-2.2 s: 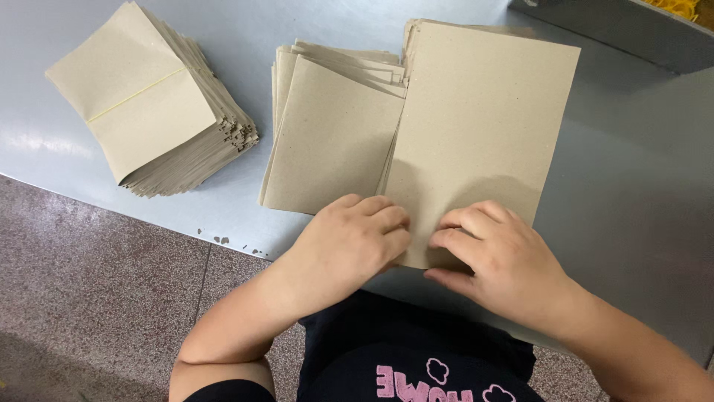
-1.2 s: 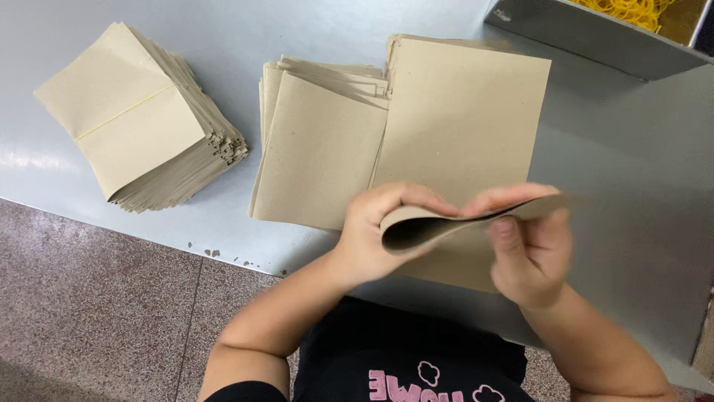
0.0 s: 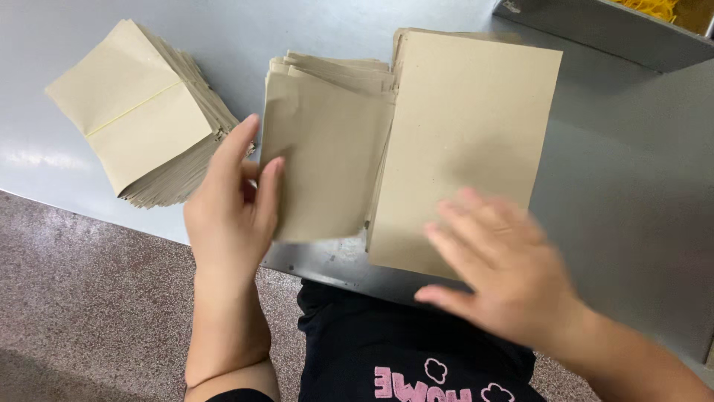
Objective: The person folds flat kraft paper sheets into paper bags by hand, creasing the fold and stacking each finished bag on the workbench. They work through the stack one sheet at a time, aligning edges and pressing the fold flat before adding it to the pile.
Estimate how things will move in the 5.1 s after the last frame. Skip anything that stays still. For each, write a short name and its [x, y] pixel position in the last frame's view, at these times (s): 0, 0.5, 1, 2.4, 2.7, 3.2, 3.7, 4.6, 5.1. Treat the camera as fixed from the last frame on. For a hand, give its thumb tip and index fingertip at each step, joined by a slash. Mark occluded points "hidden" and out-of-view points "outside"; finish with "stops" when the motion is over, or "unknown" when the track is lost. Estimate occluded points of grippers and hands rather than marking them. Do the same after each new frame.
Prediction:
kraft paper sheet: [466, 154] [466, 154] [468, 153] [475, 217] [461, 294] [433, 283] [329, 155] [331, 145] [331, 145]
kraft paper sheet: hidden hidden hidden [465, 153] [465, 153] [465, 153] [465, 153] [466, 154] [493, 202]
left hand: [282, 168]/[245, 123] [397, 281]/[412, 246] [393, 261]/[394, 252] [430, 218]/[432, 208] [466, 299]/[439, 297] [405, 285]/[421, 241] [326, 192]/[269, 119] [391, 260]/[340, 147] [452, 229]/[431, 163]
right hand: [421, 284]/[437, 219] [427, 278]/[423, 231] [431, 272]/[422, 229] [502, 215]/[555, 167] [461, 272]/[488, 257] [461, 261]/[496, 248] [425, 283]/[431, 251] [466, 273]/[466, 262] [519, 222]/[593, 143]

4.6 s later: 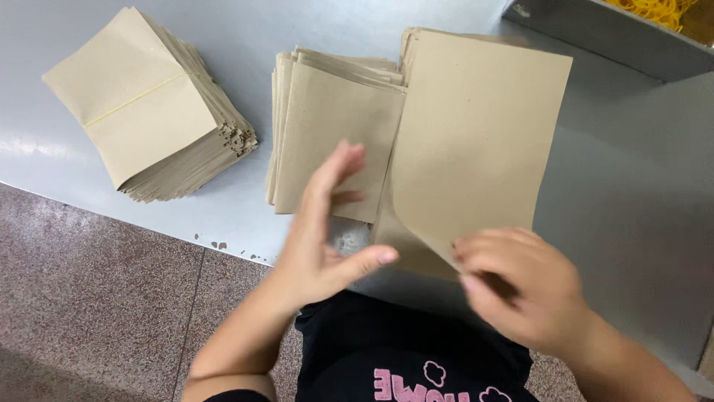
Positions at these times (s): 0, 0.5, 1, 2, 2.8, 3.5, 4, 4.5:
kraft paper sheet: [474, 156] [501, 206] [476, 224] [332, 145] [337, 140] stops
kraft paper sheet: hidden [479, 150] [479, 150] [479, 150] [479, 150] [464, 164] [474, 235] [478, 251]
left hand: [395, 261]/[344, 145] [456, 231]/[439, 164] [422, 216]/[400, 227] [283, 150]/[216, 88] [396, 273]/[414, 242] [425, 259]/[385, 163] [439, 250]/[443, 209] [444, 264]/[439, 253]
right hand: [468, 276]/[467, 264] [523, 225]/[600, 149] [515, 223]/[531, 185] [413, 290]/[429, 254] [424, 288]/[432, 253] [458, 275]/[453, 262] [517, 232]/[527, 189] [480, 261]/[497, 242]

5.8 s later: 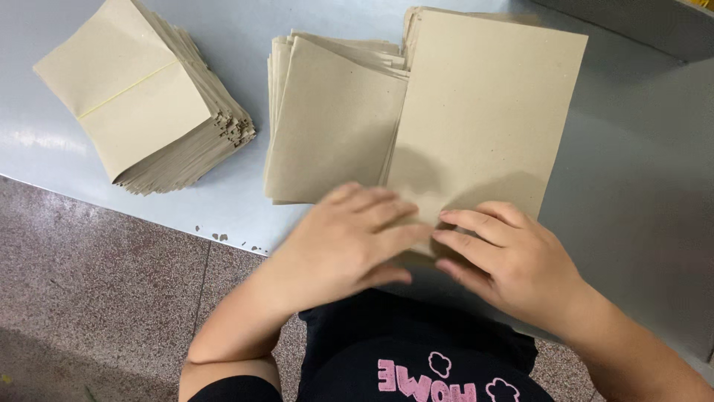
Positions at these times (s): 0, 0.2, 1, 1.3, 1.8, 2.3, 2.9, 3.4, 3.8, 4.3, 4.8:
kraft paper sheet: [486, 140] [486, 136] [494, 196] [489, 210] [484, 303] [322, 107] [331, 128] stops
kraft paper sheet: hidden hidden [481, 142] [481, 142] [481, 142] [481, 142] [481, 142] [484, 140] [433, 196] [481, 194] [478, 246]
left hand: [397, 272]/[422, 223] [419, 241]/[425, 204] [454, 204]/[447, 178] [424, 207]/[426, 190] [477, 273]/[482, 262] [254, 175]/[275, 159] [398, 283]/[420, 238] [399, 256]/[399, 241] [411, 264]/[381, 127] [461, 211]/[439, 170] [447, 239]/[452, 229]
right hand: [441, 266]/[437, 236] [466, 256]/[465, 244] [525, 203]/[550, 161] [543, 202]/[560, 177] [506, 255]/[520, 243] [481, 243]/[506, 209] [435, 282]/[442, 238] [437, 271]/[439, 246] [503, 315]/[503, 302] [544, 199]/[620, 131] [516, 229]/[526, 212]

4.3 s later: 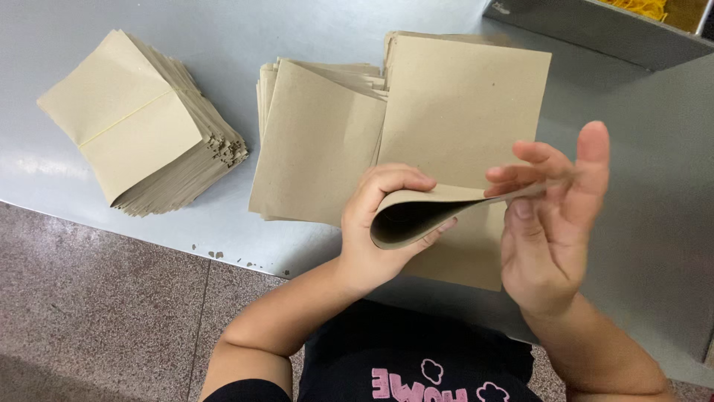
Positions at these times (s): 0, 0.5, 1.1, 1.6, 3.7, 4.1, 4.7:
kraft paper sheet: [463, 203] [461, 253] [469, 295] [309, 153] [324, 154] stops
kraft paper sheet: [462, 151] [462, 151] [462, 151] [462, 151] [460, 163] [460, 165] [491, 232]
left hand: [446, 220]/[422, 182] [433, 247]/[438, 238] [406, 296]/[411, 270] [292, 169]/[231, 111] [384, 260]/[396, 244] [387, 243]/[399, 233] [440, 265]/[436, 210]
right hand: [525, 205]/[590, 139] [498, 235]/[506, 218] [553, 242]/[557, 239] [422, 283]/[420, 240] unknown

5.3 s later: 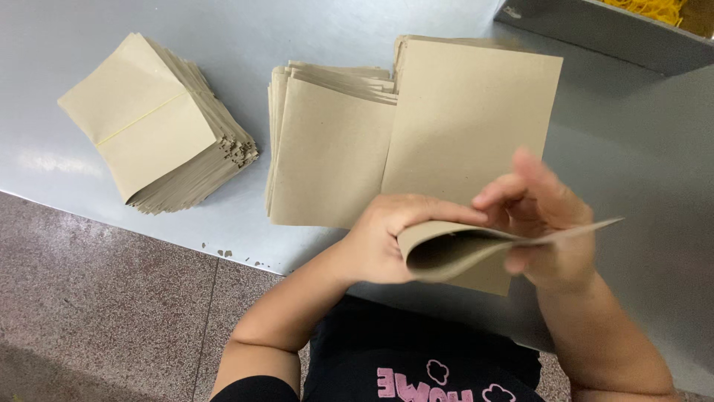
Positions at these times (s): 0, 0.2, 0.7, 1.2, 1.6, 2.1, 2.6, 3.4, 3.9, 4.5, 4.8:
kraft paper sheet: [491, 240] [490, 236] [472, 275] [480, 293] [318, 154] [334, 148] stops
kraft paper sheet: [471, 156] [471, 156] [471, 156] [471, 156] [471, 156] [471, 156] [474, 155] [419, 230] [473, 227] [471, 232] [474, 298]
left hand: [455, 263]/[473, 223] [445, 250]/[450, 207] [452, 287]/[463, 267] [410, 320]/[396, 279] [290, 150]/[253, 109] [403, 297]/[409, 265] [402, 274]/[402, 259] [408, 312]/[391, 166] [453, 244]/[439, 191] [419, 240]/[427, 227] [457, 294]/[434, 292]
right hand: [515, 256]/[500, 208] [497, 249]/[489, 230] [484, 272]/[506, 239] [551, 227]/[557, 232] [430, 286]/[441, 246] [435, 287]/[436, 253] [435, 284]/[435, 254] [496, 288]/[490, 278] [513, 226]/[517, 193] [550, 223]/[566, 184] [505, 232]/[521, 238]

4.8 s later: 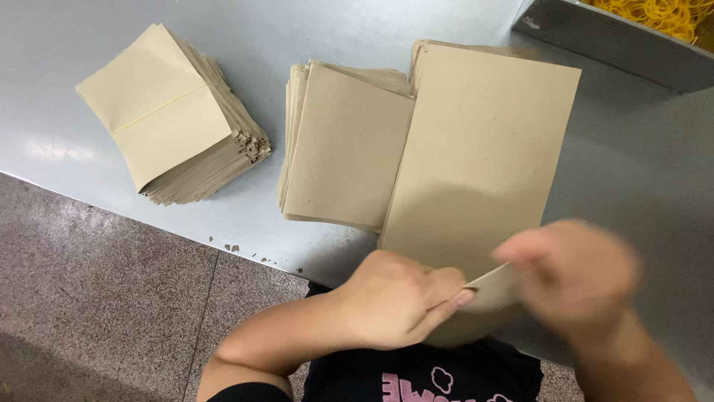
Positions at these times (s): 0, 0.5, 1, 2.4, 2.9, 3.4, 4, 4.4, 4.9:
kraft paper sheet: [482, 304] [461, 273] [350, 150] [350, 150] [350, 150] [350, 150] hidden hidden hidden
kraft paper sheet: [480, 168] [480, 168] [480, 168] [487, 210] [474, 234] [489, 287] [344, 154] [349, 141] [349, 141]
left hand: [463, 299]/[440, 296] [404, 261]/[406, 210] [387, 252]/[392, 190] [450, 244]/[454, 202] [428, 234]/[428, 216] [428, 297]/[395, 298] [300, 163]/[283, 127] [326, 170]/[307, 131] [405, 280]/[410, 254]
right hand: [513, 239]/[528, 247] [472, 235]/[512, 215] [435, 295]/[441, 265] [529, 235]/[561, 198] [526, 228]/[511, 212] [520, 215]/[529, 221] [443, 280]/[455, 239] [436, 296]/[438, 259] [440, 294]/[440, 265]

